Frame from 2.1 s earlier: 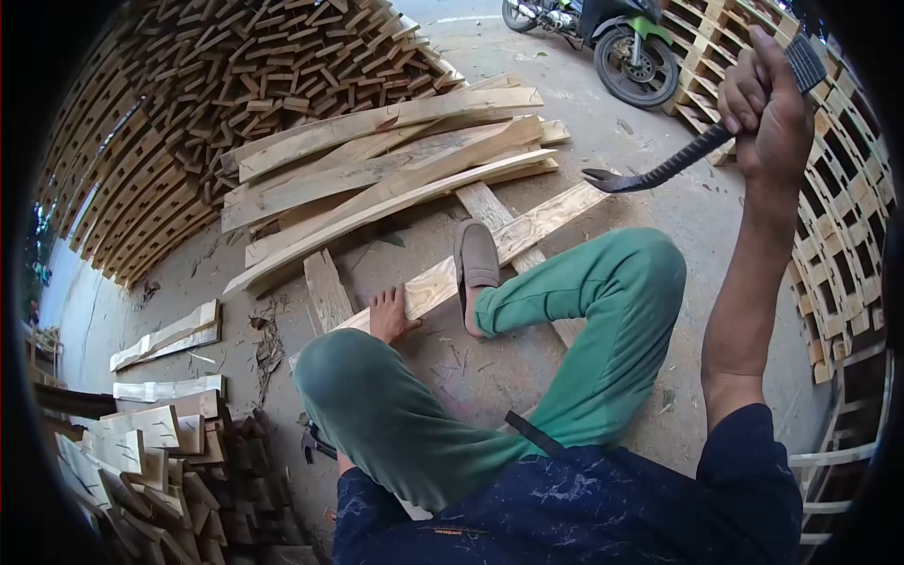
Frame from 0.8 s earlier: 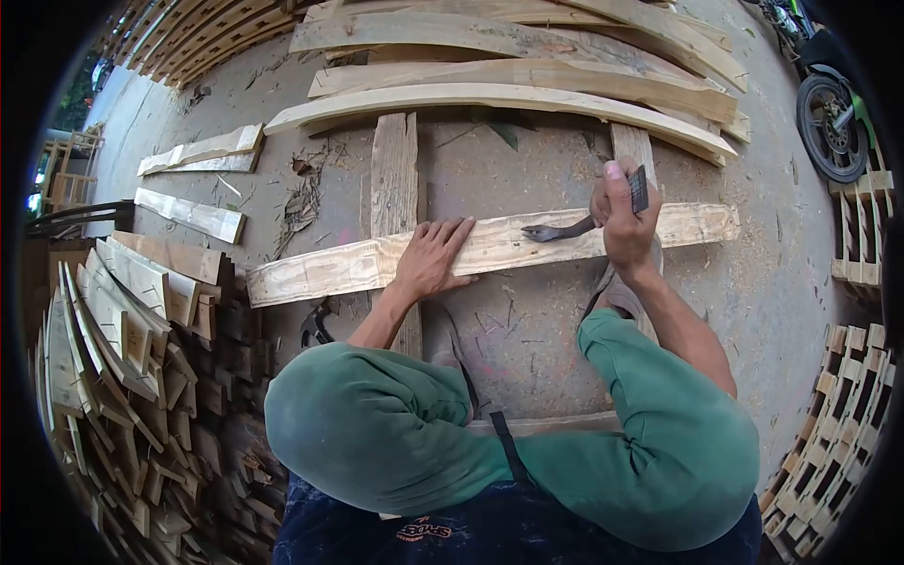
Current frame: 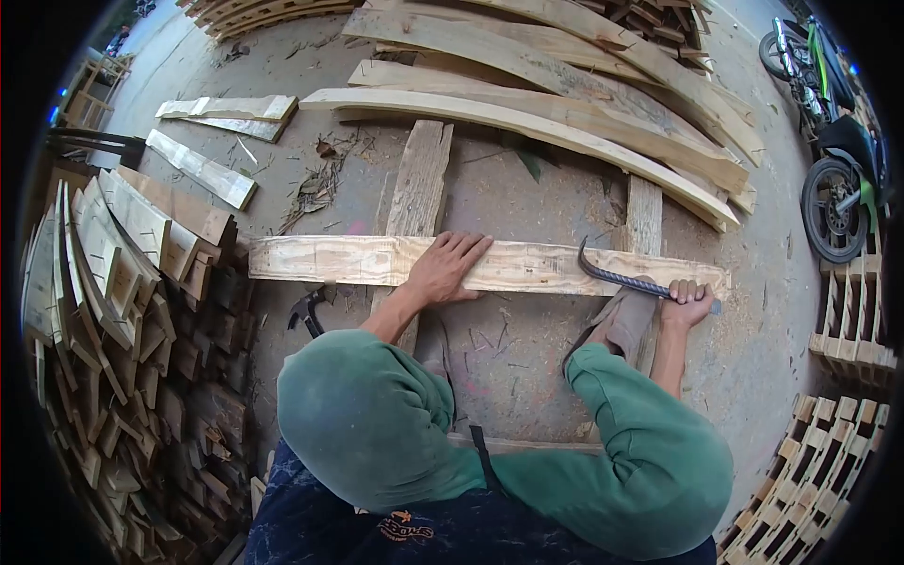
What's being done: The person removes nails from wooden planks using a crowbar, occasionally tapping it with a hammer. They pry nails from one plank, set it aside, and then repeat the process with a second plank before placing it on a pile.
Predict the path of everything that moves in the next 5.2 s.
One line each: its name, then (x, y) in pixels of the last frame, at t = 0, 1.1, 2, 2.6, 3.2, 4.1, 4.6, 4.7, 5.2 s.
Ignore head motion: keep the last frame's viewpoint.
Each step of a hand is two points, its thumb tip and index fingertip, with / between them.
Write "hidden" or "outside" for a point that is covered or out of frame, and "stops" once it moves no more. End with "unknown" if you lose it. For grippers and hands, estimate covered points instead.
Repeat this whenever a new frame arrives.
black ribbed steel crowbar: (644, 287) (627, 278) (624, 316) (617, 283) (591, 270) (606, 285) (626, 281) (629, 281) (602, 330)
left hand: (476, 294)/(488, 237) (481, 292)/(489, 235) (526, 329)/(529, 309) (493, 302)/(504, 247) (476, 293)/(475, 233) (480, 289)/(479, 228) (480, 297)/(480, 239) (481, 294)/(478, 235) (485, 294)/(486, 234)
right hand: (710, 281)/(700, 294) (691, 248)/(681, 272) (706, 285)/(696, 307) (659, 250)/(654, 272) (640, 225)/(639, 249) (670, 256)/(664, 280) (705, 251)/(693, 278) (702, 265)/(691, 284) (640, 294)/(641, 313)

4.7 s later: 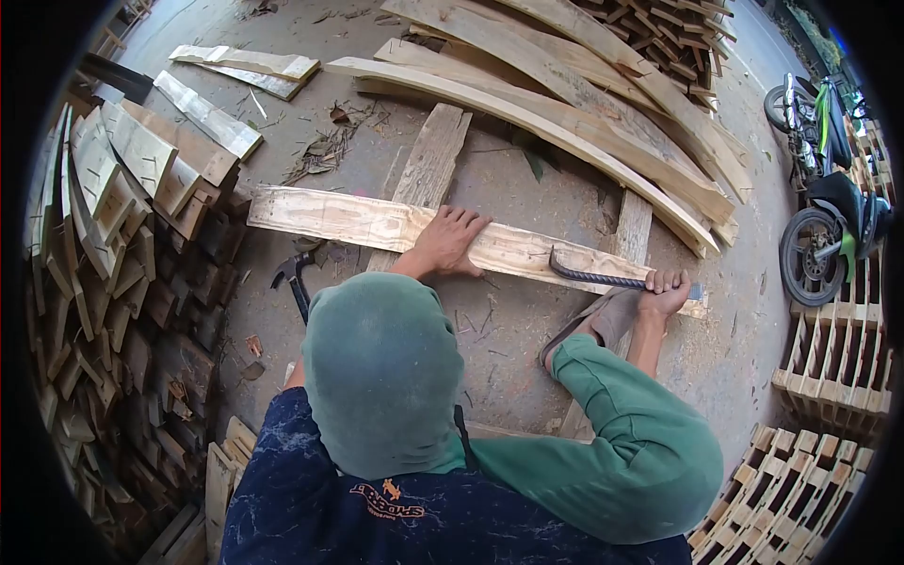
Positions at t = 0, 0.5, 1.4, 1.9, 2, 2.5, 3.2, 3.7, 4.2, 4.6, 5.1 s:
black ribbed steel crowbar: (619, 281) (596, 317) (644, 348) (670, 391) (659, 372) (648, 362) (700, 452) (704, 386) (711, 344) (704, 339) (695, 333)
pale wooden plank with swirling grain: (487, 244) (487, 244) (497, 241) (493, 210) (486, 206) (486, 206) (501, 246) (513, 269) stops
left hand: (480, 274)/(486, 217) (484, 274)/(494, 217) (472, 274)/(490, 219) (475, 249)/(499, 190) (505, 305)/(529, 257) (505, 342)/(509, 334) (471, 270)/(505, 225) (469, 285)/(501, 226) (471, 279)/(496, 226) (464, 278)/(492, 225) (461, 272)/(492, 222)
right hand: (687, 274)/(676, 290) (633, 288)/(633, 306) (701, 318)/(695, 336) (750, 378)/(735, 396) (739, 352)/(725, 370) (707, 318)/(693, 339) (755, 458)/(730, 464) (752, 398)/(731, 403) (759, 345)/(742, 350) (740, 321)/(724, 334) (713, 306)/(697, 326)

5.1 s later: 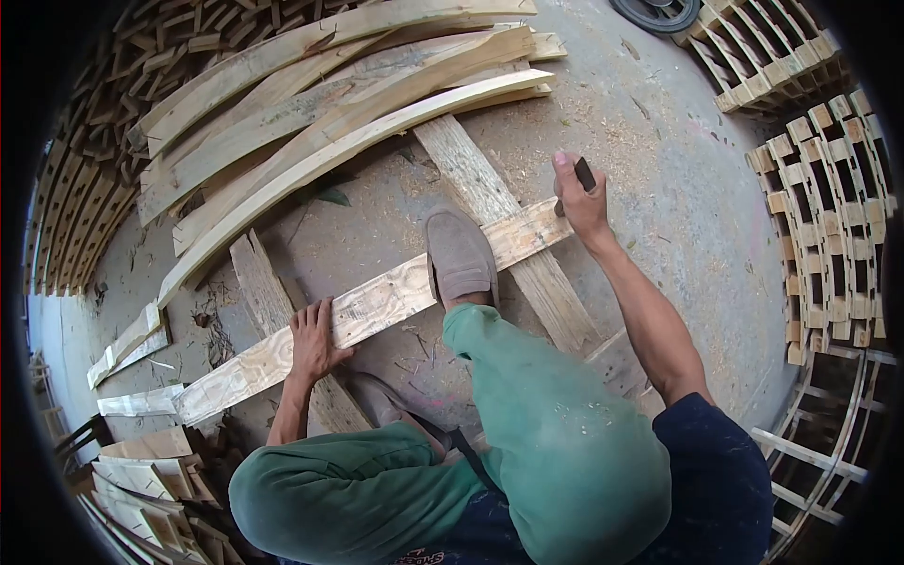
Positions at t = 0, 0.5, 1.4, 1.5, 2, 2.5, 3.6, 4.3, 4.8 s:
black ribbed steel crowbar: (568, 198) (558, 201) (566, 253) (568, 261) (622, 196) (622, 175) (584, 162) (568, 167) (590, 161)
left hand: (351, 351)/(327, 297) (362, 351)/(330, 290) (477, 250)/(495, 229) (484, 241)/(492, 232) (407, 388)/(411, 369) (374, 342)/(362, 275) (369, 343)/(362, 274) stops
right hand: (556, 156)/(565, 187) (505, 172)/(517, 195) (704, 249)/(652, 276) (711, 236)/(660, 270) (676, 151)/(663, 188) (673, 119)/(664, 151) (593, 100)/(596, 133) (561, 115)/(568, 146) (598, 107)/(602, 142)

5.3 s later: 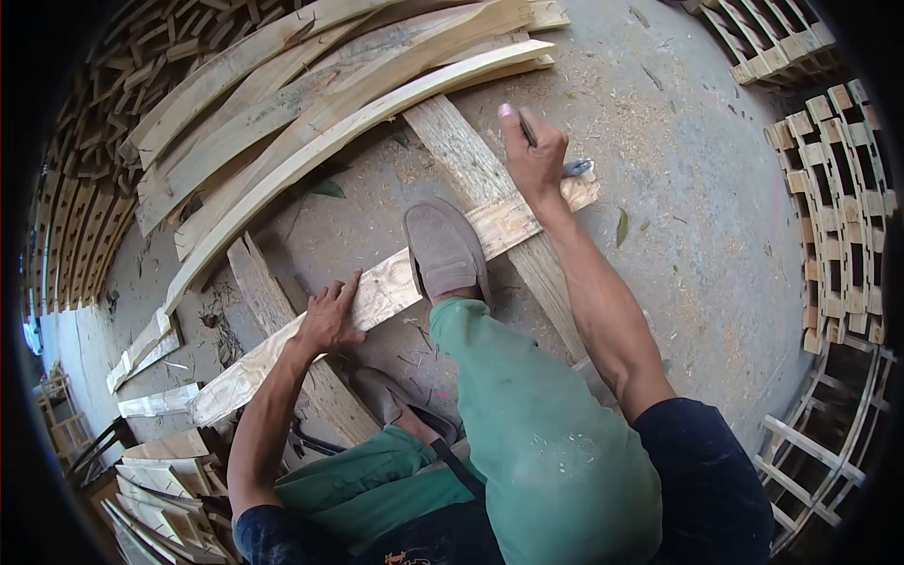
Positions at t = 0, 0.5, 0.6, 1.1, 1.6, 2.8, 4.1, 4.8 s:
black ribbed steel crowbar: (555, 160) (567, 133) (542, 173) (500, 205) (461, 293) (560, 180) (491, 313) (518, 378)
pale wooden plank with swirling grain: (387, 287) (387, 287) (387, 287) (387, 287) (387, 287) (387, 287) (387, 287) (317, 304)
left hand: (358, 340)/(355, 271) (360, 337)/(356, 264) (357, 343)/(352, 272) (370, 320)/(352, 260) (421, 224)/(431, 203) (368, 338)/(356, 270) (392, 341)/(393, 321) (358, 338)/(329, 302)
right hand: (505, 110)/(519, 140) (497, 132)/(513, 156) (478, 143)/(493, 162) (435, 252)/(459, 252) (704, 254)/(636, 288) (502, 151)/(520, 179) (668, 143)/(667, 211) (594, 272)/(581, 293)

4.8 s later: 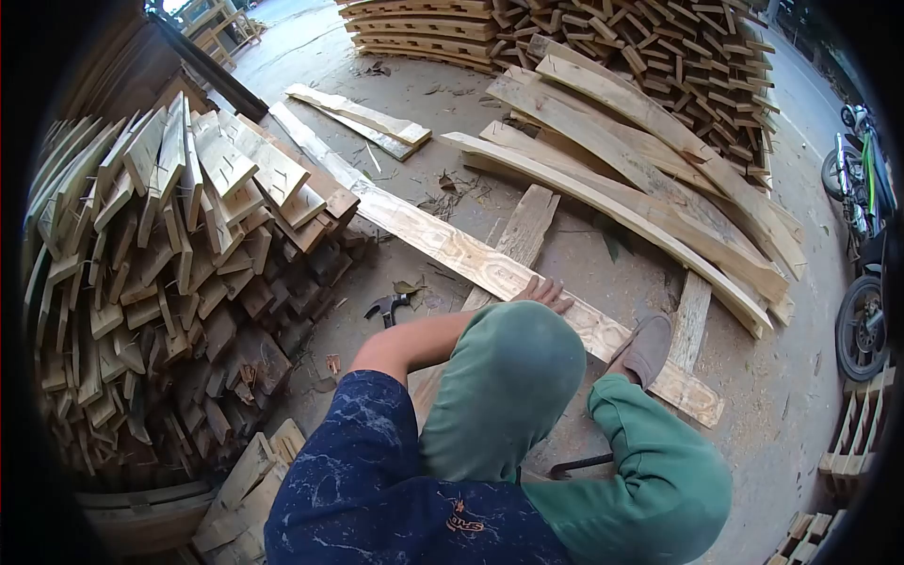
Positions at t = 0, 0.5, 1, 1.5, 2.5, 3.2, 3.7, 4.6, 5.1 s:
black ribbed steel crowbar: (596, 460) (613, 428) (627, 394) stops
pale wooden plank with swirling grain: (508, 280) (539, 249) (513, 216) (404, 157) (342, 120) stops
notched wooden plank with reddish streak: (629, 216) (629, 216) (629, 216) (629, 216) (629, 216) (613, 202) (592, 297) (596, 298) (604, 303)
left hand: (546, 331)/(567, 296) (566, 285)/(581, 268) (523, 271)/(568, 238) (399, 143)/(399, 88) (536, 210)/(537, 180) (624, 193)/(627, 181) (564, 269)/(575, 238) (564, 307)/(589, 263) (562, 172)/(574, 129)
right hand: (696, 448)/(677, 454) (735, 436)/(732, 438) (741, 389)/(737, 394) (520, 207)/(524, 209) (613, 373)/(602, 377) (652, 366)/(647, 368) (608, 423)/(608, 428) (600, 426)/(608, 429) (630, 345)/(639, 349)

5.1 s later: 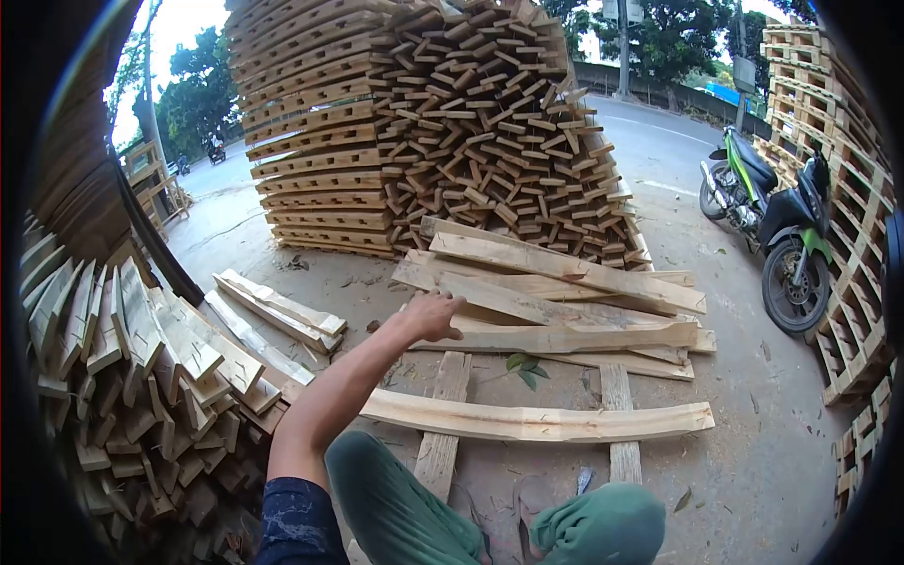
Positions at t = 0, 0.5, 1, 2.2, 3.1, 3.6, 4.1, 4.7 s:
black ribbed steel crowbar: (582, 483) (582, 483) (598, 455) (585, 461) (592, 462) (585, 448) (603, 439) (631, 480)
notched wooden plank with reddish streak: (523, 422) (523, 422) (523, 422) (523, 422) (523, 422) (523, 422) (523, 422) (563, 419)
left hand: (459, 338)/(461, 303) (470, 445)/(475, 402) (509, 444)/(503, 406) (507, 443)/(500, 405) (509, 446)/(501, 407) (508, 442)/(501, 403) (509, 445)/(503, 404) (559, 442)/(569, 402)
right hand: (562, 441)/(572, 441) (584, 464)/(593, 467) (591, 463)/(589, 476) (593, 474)/(600, 479) (584, 474)/(589, 483) (584, 460)/(594, 467) (589, 449)/(593, 457) (626, 496)/(623, 510)

